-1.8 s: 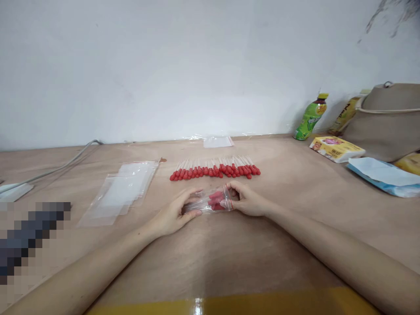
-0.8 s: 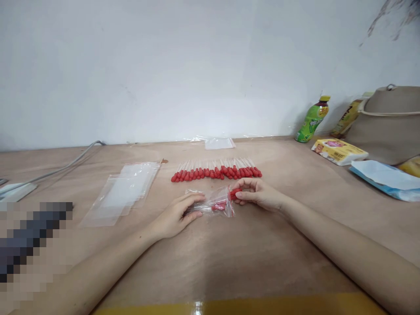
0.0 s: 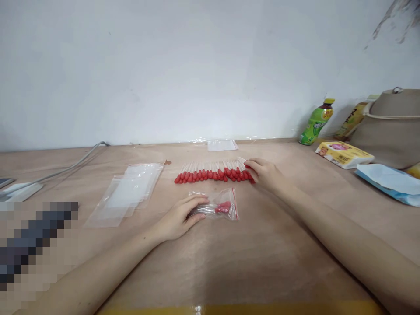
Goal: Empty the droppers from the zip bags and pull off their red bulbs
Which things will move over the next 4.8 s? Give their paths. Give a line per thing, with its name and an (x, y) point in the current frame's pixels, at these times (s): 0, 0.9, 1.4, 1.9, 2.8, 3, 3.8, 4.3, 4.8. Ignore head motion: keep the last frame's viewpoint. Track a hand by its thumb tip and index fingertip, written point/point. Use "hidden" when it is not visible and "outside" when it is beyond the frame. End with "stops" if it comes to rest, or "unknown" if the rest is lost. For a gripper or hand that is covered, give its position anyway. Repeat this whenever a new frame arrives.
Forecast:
clear zip bag: (214, 205) (214, 204) (213, 202) (211, 203) (213, 203) (212, 203) (210, 202) (203, 214) (173, 201)
bunch of red-bulb droppers: (248, 171) (256, 172) stops
bunch of red-bulb droppers: (215, 208) (215, 208) (214, 206) (218, 204) (236, 145) (212, 163) (210, 170) (210, 170) hidden
left hand: (205, 215)/(211, 202) (204, 215)/(212, 202) (204, 217)/(211, 201) (202, 214)/(211, 198) (202, 218)/(212, 202) (202, 218)/(211, 202) (203, 219)/(211, 201) (197, 198)/(193, 194) unknown
right hand: (249, 169)/(243, 167) (257, 167)/(253, 168) (233, 201)/(231, 202) (227, 210)/(230, 204) (242, 149)/(240, 143) (213, 165)/(208, 161) (229, 227)/(214, 209) (242, 244)/(222, 219) (240, 233)/(227, 214)

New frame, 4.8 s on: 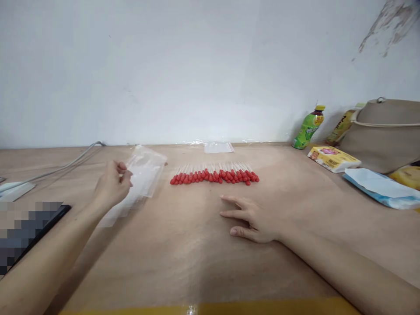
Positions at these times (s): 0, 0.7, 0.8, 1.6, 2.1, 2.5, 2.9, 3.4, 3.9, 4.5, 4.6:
clear zip bag: (169, 202) (128, 185) stops
red dropper bulb: (173, 181) (173, 181) (172, 181) (202, 198) (205, 198) (207, 196) (208, 197) (207, 201) (207, 201) (204, 202) (204, 203)
clear glass dropper tube: hidden (180, 169) (180, 170) (216, 197) (211, 197) (211, 199) (212, 200) (213, 201) stops
right hand: (233, 234)/(221, 215) (231, 233)/(219, 209) (231, 232)/(219, 209) (232, 207)/(226, 190) (215, 206)/(208, 193) (215, 200)/(206, 193) (214, 199)/(207, 194) (215, 202)/(212, 200) (216, 202)/(212, 200) (218, 203)/(213, 203) (220, 202)/(214, 203)

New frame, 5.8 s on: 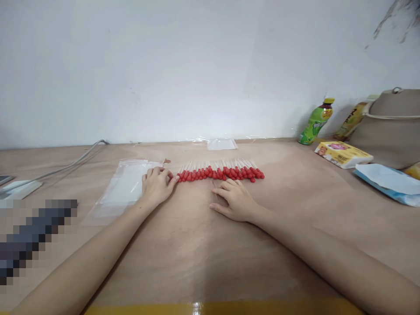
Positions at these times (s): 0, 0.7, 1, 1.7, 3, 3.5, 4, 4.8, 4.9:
clear glass dropper tube: (215, 191) (202, 194) (202, 194) hidden hidden hidden hidden hidden hidden
red dropper bulb: (177, 178) (173, 169) (199, 184) (208, 194) (210, 201) (209, 201) (208, 201) (170, 165) (163, 165)
clear glass dropper tube: hidden (178, 155) (209, 175) (218, 194) (216, 201) (216, 201) (215, 202) (225, 183) (225, 183)
left hand: (177, 177)/(171, 178) (170, 172)/(169, 174) (192, 184)/(192, 188) (205, 196)/(208, 193) (211, 203)/(215, 203) (210, 203)/(215, 202) (209, 203)/(213, 202) (172, 169)/(174, 167) (166, 169)/(166, 165)
right hand: (212, 207)/(212, 193) (214, 207)/(211, 192) (221, 196)/(217, 179) (222, 195)/(220, 194) (221, 204)/(211, 200) (222, 205)/(213, 200) (226, 203)/(215, 200) (235, 190)/(225, 185) (236, 189)/(228, 189)

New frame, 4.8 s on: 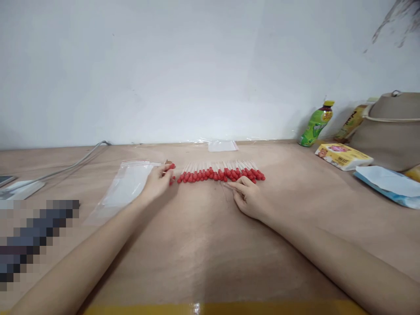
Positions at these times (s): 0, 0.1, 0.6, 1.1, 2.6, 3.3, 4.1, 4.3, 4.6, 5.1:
red dropper bulb: (171, 166) (165, 166) (167, 181) hidden (169, 181) stops
clear glass dropper tube: (226, 185) (226, 184) (221, 192) (217, 192) stops
red dropper bulb: (180, 179) (180, 179) (180, 179) (179, 179) (206, 199) (212, 201) (213, 203) (212, 204) (211, 205) (173, 166)
clear glass dropper tube: hidden hidden (186, 169) (186, 168) (219, 199) (219, 202) (219, 203) (218, 204) (218, 205) (227, 184)
left hand: (173, 170)/(176, 168) (167, 170)/(167, 166) (169, 175)/(165, 174) (178, 175)/(177, 174) (200, 203)/(208, 195) (214, 201)/(218, 195) (212, 205)/(216, 203) (211, 206)/(215, 203) (212, 207)/(216, 205) (174, 170)/(177, 166)
right hand: (236, 191)/(226, 187) (237, 190)/(229, 190) (225, 199)/(221, 197) (219, 202)/(215, 197) (224, 199)/(221, 196) (221, 203)/(214, 194) (223, 206)/(215, 200) (224, 207)/(216, 200) (227, 208)/(218, 202) (236, 189)/(229, 184)

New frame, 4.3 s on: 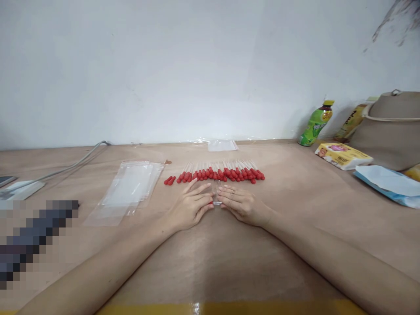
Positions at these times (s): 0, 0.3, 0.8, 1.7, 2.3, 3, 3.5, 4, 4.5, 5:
red dropper bulb: (211, 204) (211, 205) (173, 166) (168, 174) (165, 180) stops
clear glass dropper tube: (218, 204) (218, 205) (226, 184) (222, 192) (219, 194) stops
red dropper bulb: (179, 179) (179, 179) (179, 179) (179, 179) (188, 186) (200, 195) (207, 199) (211, 200) stops
clear glass dropper tube: hidden hidden hidden (186, 168) (199, 179) (217, 196) (219, 200) stops
left hand: (211, 206)/(215, 203) (211, 207)/(215, 204) (174, 169)/(177, 166) (175, 173)/(173, 175) (209, 175)/(206, 173) (194, 196)/(198, 193) (200, 203)/(206, 197) (214, 201)/(219, 194) (215, 201)/(219, 197) (212, 202)/(216, 202)
right hand: (224, 207)/(216, 200) (227, 208)/(217, 202) (236, 189)/(229, 184) (225, 195)/(220, 192) (226, 190)/(224, 194) (227, 194)/(225, 174) (223, 203)/(216, 195) (223, 202)/(215, 194) (224, 203)/(214, 195) (227, 204)/(215, 198)

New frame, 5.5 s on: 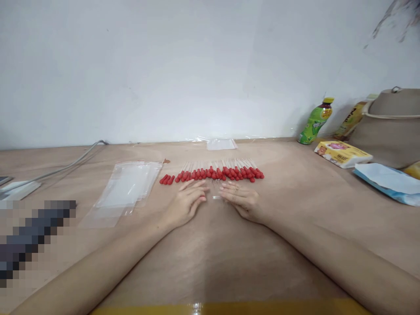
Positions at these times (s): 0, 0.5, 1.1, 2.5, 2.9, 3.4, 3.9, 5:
red dropper bulb: (203, 199) (164, 164) (161, 175) (160, 178) stops
clear glass dropper tube: (218, 198) (225, 183) (221, 192) (220, 195) hidden hidden hidden hidden
red dropper bulb: (178, 179) (178, 179) (178, 179) (199, 176) (203, 192) (209, 197) (212, 198) (208, 203)
clear glass dropper tube: hidden hidden (185, 166) (210, 165) (216, 192) (216, 198) (217, 198) (215, 202)
left hand: (203, 198)/(207, 198) (167, 167)/(168, 162) (167, 172)/(164, 173) (197, 179)/(194, 180) (199, 194)/(198, 193) (212, 201)/(215, 194) (213, 201)/(216, 195) (207, 205)/(210, 203)
right hand: (232, 198)/(218, 193) (235, 188)/(227, 184) (224, 195)/(219, 190) (228, 187)/(227, 169) (222, 197)/(215, 184) (221, 201)/(211, 194) (220, 203)/(210, 194) (227, 205)/(215, 200)

